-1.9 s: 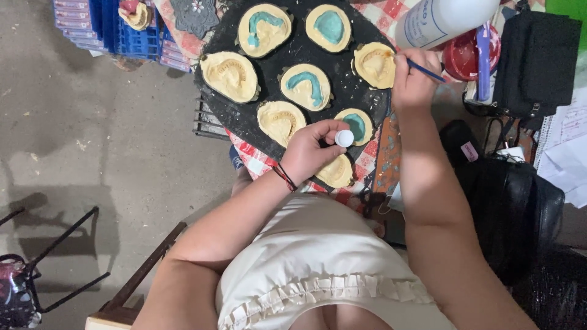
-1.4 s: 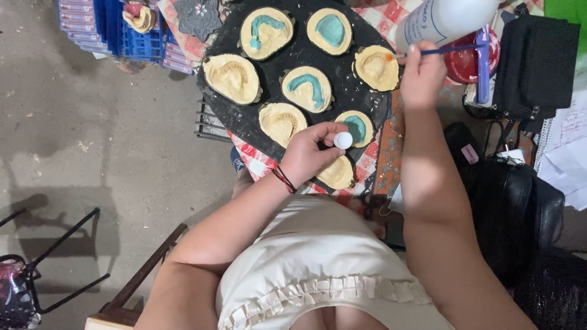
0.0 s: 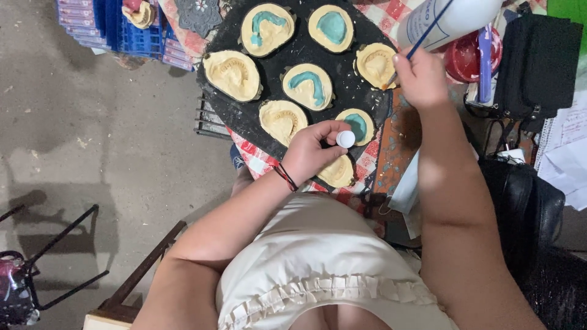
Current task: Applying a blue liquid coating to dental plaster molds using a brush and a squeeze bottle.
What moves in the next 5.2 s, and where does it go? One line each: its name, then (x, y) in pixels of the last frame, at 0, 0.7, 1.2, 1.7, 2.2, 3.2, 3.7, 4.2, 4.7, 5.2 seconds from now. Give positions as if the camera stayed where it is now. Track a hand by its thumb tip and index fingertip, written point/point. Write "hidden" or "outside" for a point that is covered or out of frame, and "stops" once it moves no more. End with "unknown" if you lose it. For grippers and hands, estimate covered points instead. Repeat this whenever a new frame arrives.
blue-handled paintbrush: (417, 44) (422, 123) (410, 167) (452, 125) (575, 29) (586, 32) (489, 141) (491, 123) (554, 71) (560, 48)
small white bottle cap: (346, 138) (345, 128) (356, 133) (387, 118) (426, 99) (411, 99) (414, 95) (410, 94) (411, 87) (406, 95)
left hand: (346, 151)/(349, 131) (347, 140)/(347, 118) (355, 143)/(359, 123) (387, 133)/(391, 107) (422, 116)/(430, 85) (408, 117)/(416, 88) (415, 113)/(422, 81) (410, 110)/(414, 82) (410, 105)/(413, 76) (405, 113)/(408, 83)
right hand: (399, 54)/(398, 69) (401, 106)/(393, 116) (380, 144)/(374, 142) (457, 117)/(433, 120) outside (569, 3)/(548, 2) (450, 115)/(439, 106) (463, 103)/(443, 106) (558, 51)/(524, 52) (542, 19)/(538, 10)

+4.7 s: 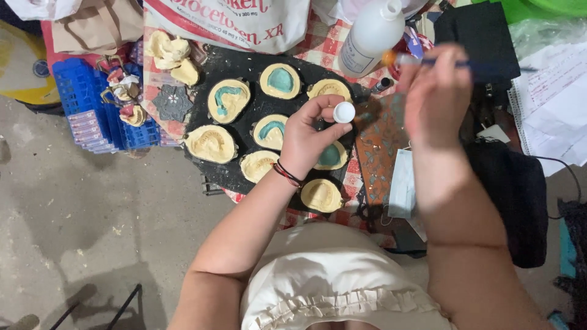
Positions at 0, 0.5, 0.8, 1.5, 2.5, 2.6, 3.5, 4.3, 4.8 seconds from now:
blue-handled paintbrush: (457, 63) (454, 43) (472, 17) (426, 113) (419, 140) (415, 128) (464, 42) (471, 18) (449, 37)
small white bottle cap: (344, 113) (343, 120) (345, 120) (342, 117) (347, 123) (346, 123) (334, 124) stops
left hand: (349, 127)/(342, 104) (348, 135)/(341, 111) (349, 135)/(342, 111) (348, 131)/(339, 104) (351, 132)/(346, 113) (352, 130)/(343, 113) (341, 135)/(332, 120) stops
right hand: (451, 47)/(427, 56) (429, 27)/(422, 21) (451, 3)/(440, 2) (391, 106)/(384, 115) (385, 127)/(373, 131) (391, 119)/(372, 125) (443, 27)/(434, 21) (452, 4)/(435, 8) (425, 23)/(419, 17)

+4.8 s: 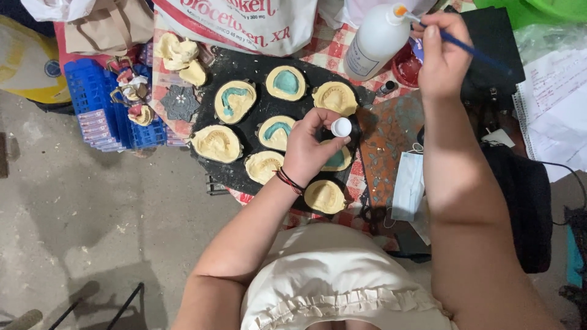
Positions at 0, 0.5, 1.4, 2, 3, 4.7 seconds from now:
blue-handled paintbrush: (454, 41) (470, 15) (412, 161) (423, 111) (464, 23) (407, 38)
left hand: (347, 139)/(338, 122) (349, 138)/(340, 121) (355, 139)/(347, 116) (349, 135)/(337, 118) (350, 145)/(333, 133) (394, 17)/outside
right hand: (430, 27)/(424, 22) (448, 2)/(425, 13) (373, 147)/(363, 144) (408, 104)/(391, 109) (446, 10)/(431, 13) (371, 40)/(411, 29)

